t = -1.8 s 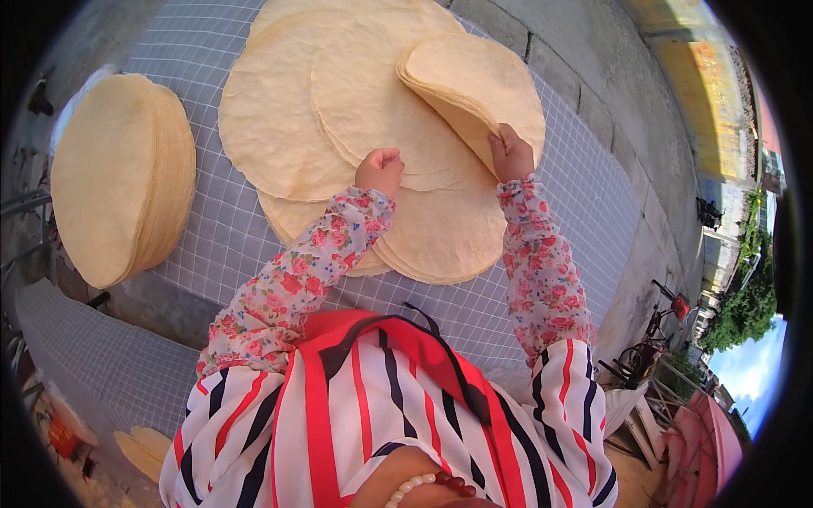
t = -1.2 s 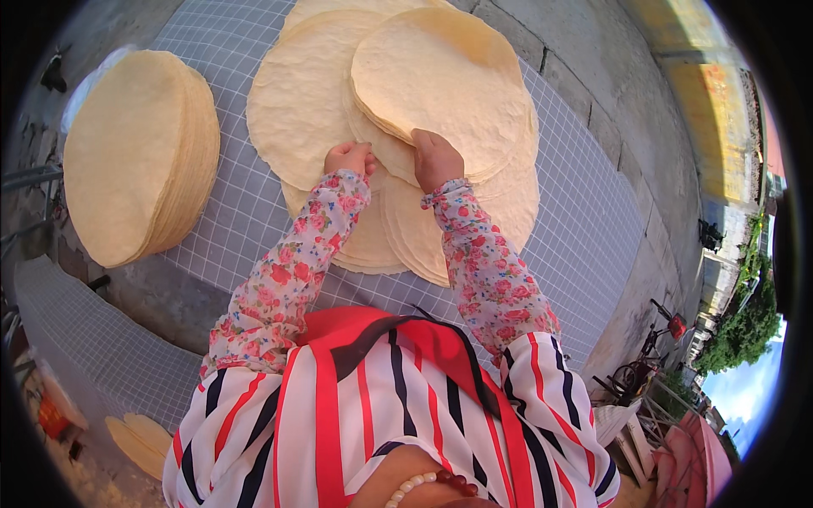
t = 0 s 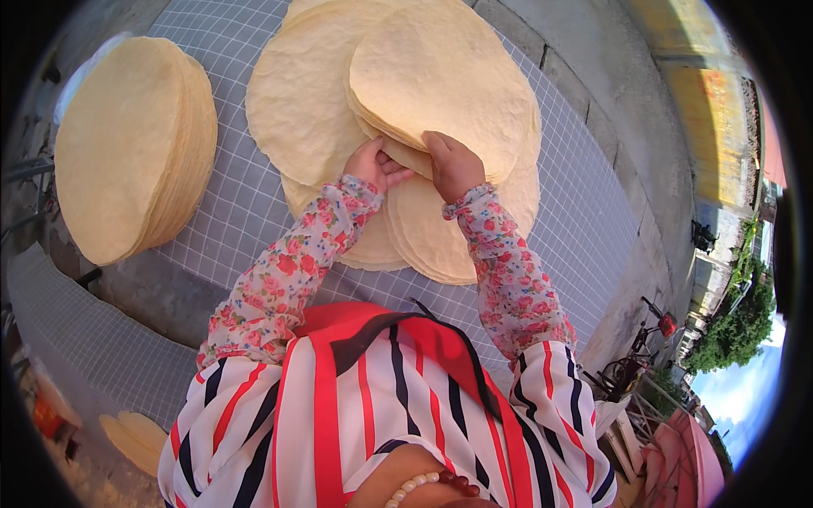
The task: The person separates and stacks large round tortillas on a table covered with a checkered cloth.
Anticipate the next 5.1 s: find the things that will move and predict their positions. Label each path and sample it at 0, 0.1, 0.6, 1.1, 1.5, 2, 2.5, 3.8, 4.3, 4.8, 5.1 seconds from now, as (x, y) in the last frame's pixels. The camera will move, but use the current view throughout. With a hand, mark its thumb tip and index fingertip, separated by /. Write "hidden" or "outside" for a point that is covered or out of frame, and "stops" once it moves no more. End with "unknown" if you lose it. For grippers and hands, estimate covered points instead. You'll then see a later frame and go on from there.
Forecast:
bunch of round tortillas: (438, 86) (441, 89) (448, 66) (443, 92) (437, 92) (534, 51) (451, 80) (441, 93) (437, 93) (496, 52) (434, 82)
left hand: (381, 140)/(395, 136) (380, 143)/(394, 136) (394, 155)/(398, 142) (387, 153)/(395, 140) (395, 152)/(393, 143) (394, 153)/(395, 144) (393, 154)/(393, 146) (389, 152)/(393, 147) (391, 148)/(393, 147) stops
right hand: (437, 149)/(429, 134) (426, 157)/(419, 144) (504, 94)/(497, 79) (435, 161)/(426, 145) (429, 166)/(423, 148) (619, 25)/(621, 14) (528, 100)/(521, 86) (409, 148)/(408, 138) (407, 155)/(408, 132) (496, 100)/(490, 82) (435, 128)/(428, 114)

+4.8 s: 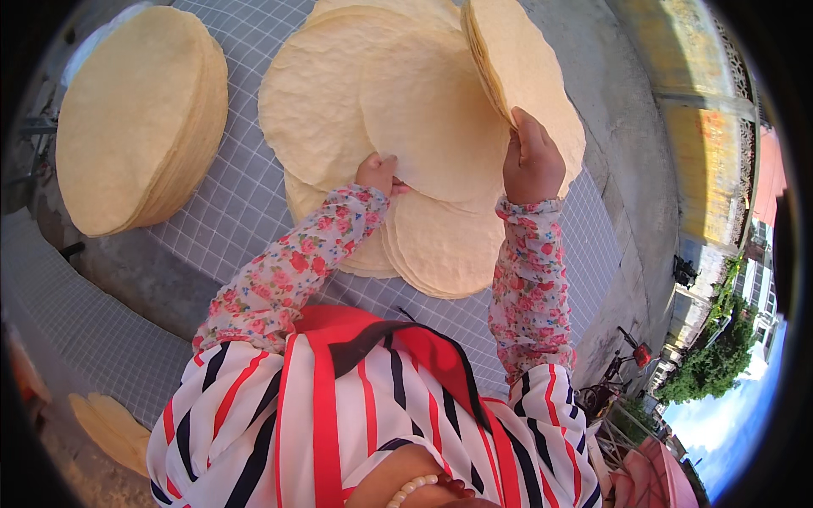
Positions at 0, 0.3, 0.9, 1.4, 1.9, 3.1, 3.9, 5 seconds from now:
bunch of round tortillas: (523, 86) (456, 103) (446, 114) (459, 114) (456, 113) (453, 112) (457, 113) (494, 122)
left hand: (395, 156)/(402, 158) (396, 158)/(404, 158) (401, 159)/(408, 154) (401, 160)/(408, 158) (410, 162)/(409, 159) (401, 157)/(408, 161) (414, 179)/(423, 164) (417, 148)/(415, 150)
right hand: (515, 131)/(513, 113) (449, 148)/(445, 133) (409, 168)/(406, 153) (454, 185)/(447, 167) (426, 189)/(433, 154) (429, 183)/(428, 165) (429, 180)/(435, 157) (488, 189)/(486, 170)

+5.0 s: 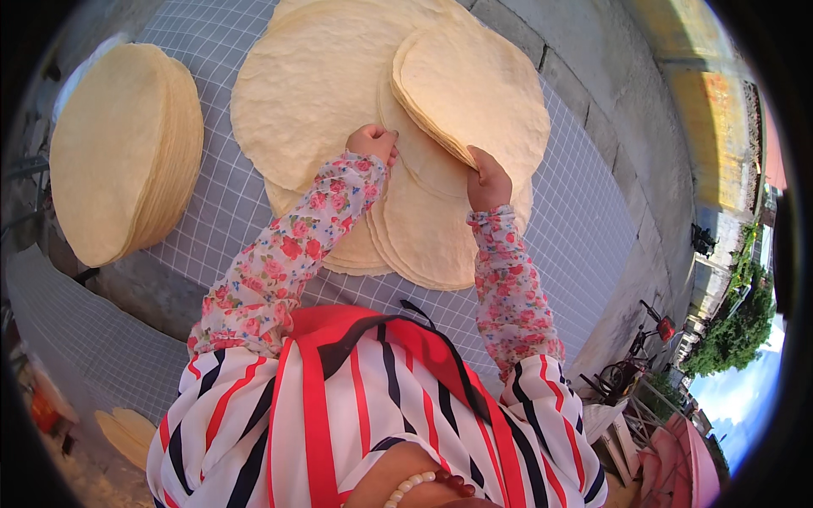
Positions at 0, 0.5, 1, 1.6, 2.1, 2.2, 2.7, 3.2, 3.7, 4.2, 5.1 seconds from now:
bunch of round tortillas: (471, 97) (478, 106) (514, 59) (455, 130) (453, 133) (452, 133) (453, 135) (455, 135) (455, 135) (458, 135) (492, 106)
left hand: (395, 135)/(394, 138) (419, 118)/(417, 121) (400, 143)/(407, 148) (387, 161)/(398, 151) (387, 155)/(395, 149) (386, 154)/(394, 148) (385, 156)/(395, 151) (388, 154)/(400, 160) (388, 156)/(397, 166) (404, 165)/(409, 160) (363, 99)/(394, 88)
right hand: (475, 168)/(470, 148) (435, 184)/(458, 157) (548, 118)/(550, 104) (437, 210)/(443, 184) (403, 183)/(412, 152) (403, 181)/(408, 152) (409, 186)/(407, 160) (402, 176)/(415, 161) (395, 154)/(399, 151) (378, 146)/(406, 132) (623, 172)/(619, 146)

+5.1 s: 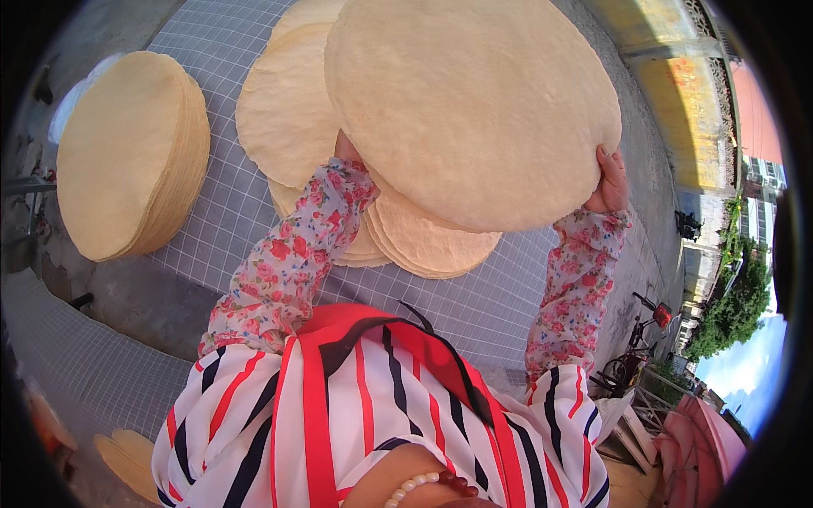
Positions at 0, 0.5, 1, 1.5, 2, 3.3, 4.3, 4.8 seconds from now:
bunch of round tortillas: (473, 104) (423, 159) (429, 160) (436, 158) stops
left hand: (360, 106)/(385, 96) (342, 162)/(357, 157) (362, 169)/(364, 158) (376, 173)/(377, 164) (375, 172)/(378, 169) (365, 168)/(369, 179) (363, 173)/(367, 173) (365, 184)/(373, 172)
right hand: (594, 148)/(588, 126) (488, 199)/(487, 190) (452, 205)/(476, 187) (378, 197)/(398, 165) (384, 193)/(402, 179) (371, 180)/(380, 173) (421, 183)/(420, 170) (410, 220)/(411, 209)

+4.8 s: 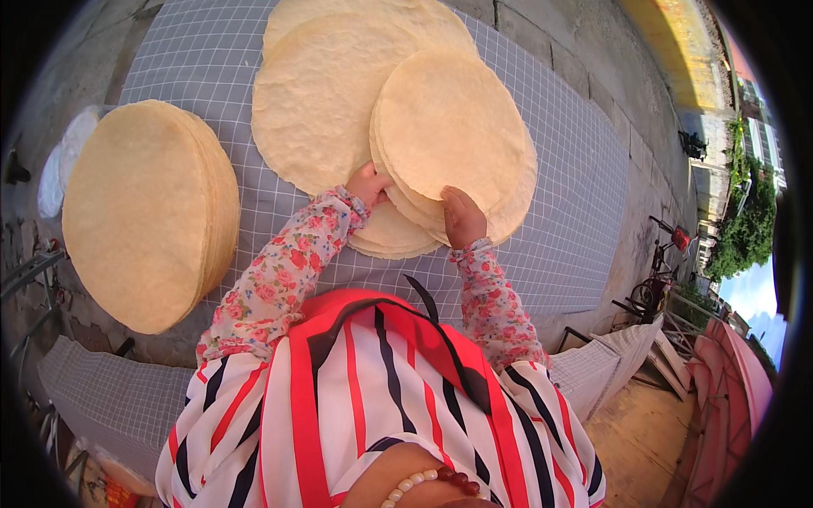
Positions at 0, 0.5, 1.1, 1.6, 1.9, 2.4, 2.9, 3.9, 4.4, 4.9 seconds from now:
right hand: (446, 202)/(445, 191) (424, 191)/(425, 169) (441, 201)/(438, 182) (413, 198)/(423, 167) (421, 189)/(421, 165) (410, 190)/(411, 166) (416, 194)/(421, 168) (420, 184)/(419, 156) (410, 183)/(416, 155) (428, 196)/(422, 173)

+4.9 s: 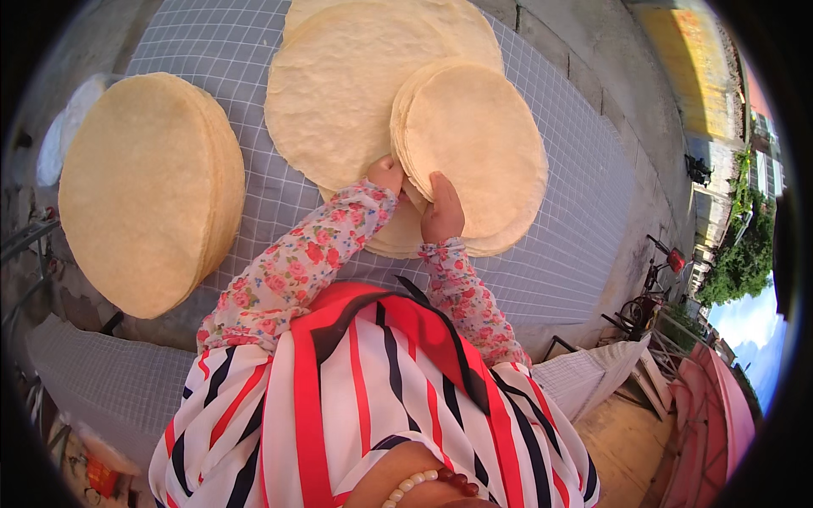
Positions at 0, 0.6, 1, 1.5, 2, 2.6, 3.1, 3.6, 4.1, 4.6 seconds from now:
bunch of round tortillas: (471, 147) (504, 127) (479, 143) (472, 143) (524, 126) (474, 142) (471, 144) (470, 149) stops
right hand: (440, 197)/(437, 173) (480, 187)/(474, 164) (453, 192)/(451, 171) (427, 192)/(443, 165) (528, 181)/(529, 155) (425, 194)/(439, 164) (436, 193)/(436, 167) (426, 192)/(430, 168) (446, 188)/(446, 168) (425, 192)/(433, 165)

